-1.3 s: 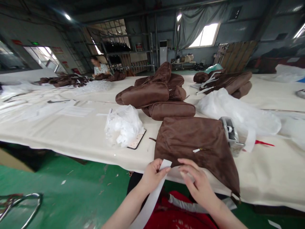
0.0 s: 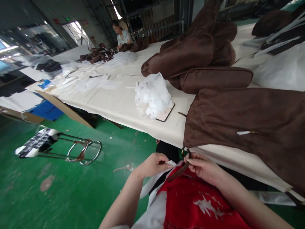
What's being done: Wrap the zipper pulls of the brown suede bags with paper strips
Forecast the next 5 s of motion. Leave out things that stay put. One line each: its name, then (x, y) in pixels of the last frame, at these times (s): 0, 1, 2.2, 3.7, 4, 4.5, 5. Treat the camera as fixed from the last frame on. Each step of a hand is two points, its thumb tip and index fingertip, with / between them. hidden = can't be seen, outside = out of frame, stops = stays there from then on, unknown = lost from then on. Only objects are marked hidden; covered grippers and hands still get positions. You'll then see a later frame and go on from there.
white paper strip: (155, 179) (159, 185) (170, 164) (185, 154) (185, 151) (182, 151) (182, 149)
left hand: (173, 167)/(167, 171) (178, 180)/(174, 180) (174, 164)/(173, 166) (188, 153)/(184, 159) (184, 150)/(181, 157) (180, 149)/(181, 156) (180, 147)/(182, 154)
right hand: (188, 161)/(188, 161) (194, 158)/(193, 157) (190, 159)/(184, 161) (192, 148)/(190, 151) (190, 148)/(186, 150) (188, 148)/(183, 149) (185, 149)/(184, 154)

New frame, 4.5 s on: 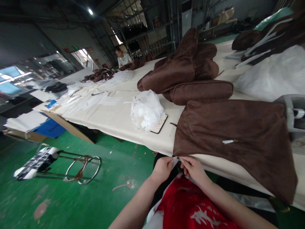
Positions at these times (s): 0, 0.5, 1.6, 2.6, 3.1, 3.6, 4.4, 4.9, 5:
white paper strip: (176, 162) (176, 161) (151, 179) hidden hidden hidden (177, 164) (176, 166) (177, 166)
left hand: (173, 161)/(175, 168) (173, 159)/(176, 165) (174, 169)/(176, 161) unknown
right hand: (181, 159)/(177, 161) (178, 160)/(178, 165) (178, 159)/(180, 168) (239, 144)/(232, 141) outside outside (178, 163)/(181, 169) (179, 166)/(179, 171) (179, 167)/(179, 171)

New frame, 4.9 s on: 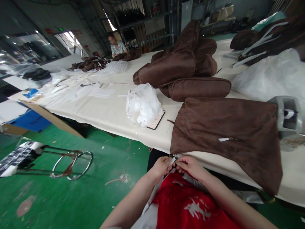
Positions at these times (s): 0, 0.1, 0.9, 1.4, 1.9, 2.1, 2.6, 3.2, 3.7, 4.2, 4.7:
brown suede bag: (225, 132) (225, 132) (225, 132) (225, 132) (225, 132) (225, 132) (225, 132) (233, 135) (212, 101) (207, 126) (201, 131)
white paper strip: (173, 162) (173, 162) (174, 163) (172, 164) (174, 163) (175, 162) (168, 176) (203, 181) (251, 188) stops
left hand: (174, 157)/(174, 166) (175, 158)/(174, 167) (175, 160)/(175, 167) (172, 166)/(174, 167) (176, 160)/(175, 168) (176, 164)/(173, 169) (175, 163)/(172, 171) (189, 137)/(188, 137) (248, 117)/(242, 95) (231, 161)/(235, 147) (183, 144)/(185, 132)
right hand: (175, 162)/(175, 166) (175, 163)/(175, 167) (177, 160)/(180, 165) (172, 161)/(175, 169) (174, 162)/(176, 169) (174, 161)/(176, 169) (177, 159)/(176, 167) (182, 179)/(181, 177) unknown

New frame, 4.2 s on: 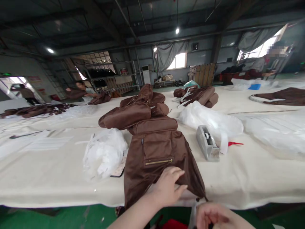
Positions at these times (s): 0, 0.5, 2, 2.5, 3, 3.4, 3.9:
white paper strip: (224, 142) (224, 142) outside outside outside outside outside
left hand: (184, 188)/(184, 172) (151, 186)/(149, 171) (104, 205)/(110, 201) (131, 214)/(129, 219) outside (136, 227)/(136, 225) (147, 211)/(146, 214)
right hand: outside (225, 149)/(223, 148) (157, 168)/(156, 170) (158, 195)/(157, 192) (161, 188)/(162, 186) (159, 193)/(159, 193) (154, 196)/(153, 202)

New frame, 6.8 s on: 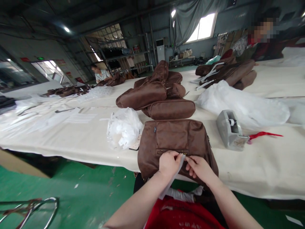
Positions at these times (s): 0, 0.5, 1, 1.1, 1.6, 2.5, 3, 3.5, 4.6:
white paper strip: (173, 175) (180, 161) (180, 161) (182, 158) (181, 162) (180, 159) (180, 159) (180, 160) (168, 192)
left hand: (181, 154)/(180, 157) (180, 155)/(181, 158) (179, 161)/(180, 163) (181, 163)/(182, 162) (180, 158)/(183, 164) (178, 163)/(178, 169) (179, 163)/(178, 169) (179, 163)/(179, 169) (180, 161)/(180, 169)
right hand: (185, 158)/(185, 165) (181, 157)/(183, 165) (181, 158)/(182, 165) (182, 159)/(183, 164) (183, 156)/(185, 166) (242, 134)/(240, 135) (244, 141)/(244, 142) (242, 147)/(241, 149) (182, 167)/(181, 171)

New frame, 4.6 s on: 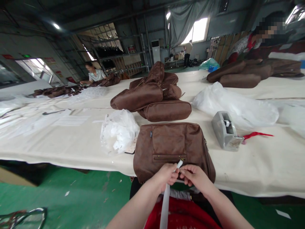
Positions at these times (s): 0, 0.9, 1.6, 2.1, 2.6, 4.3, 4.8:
brown suede bag: (173, 149) (173, 149) (173, 149) (173, 149) (173, 149) (189, 124) (267, 37)
white paper strip: (166, 197) (180, 169) (181, 169) (165, 209) (176, 193) (219, 137) (219, 137)
left hand: (177, 164)/(178, 172) (179, 171)/(180, 175) (177, 171)/(178, 173) (182, 170)/(181, 175) (164, 161)/(169, 169) unknown
right hand: (180, 170)/(179, 174) (184, 167)/(185, 176) (181, 169)/(184, 178) (181, 168)/(182, 176) (182, 167)/(182, 173) (215, 81)/(207, 92) (282, 53)/(276, 57)

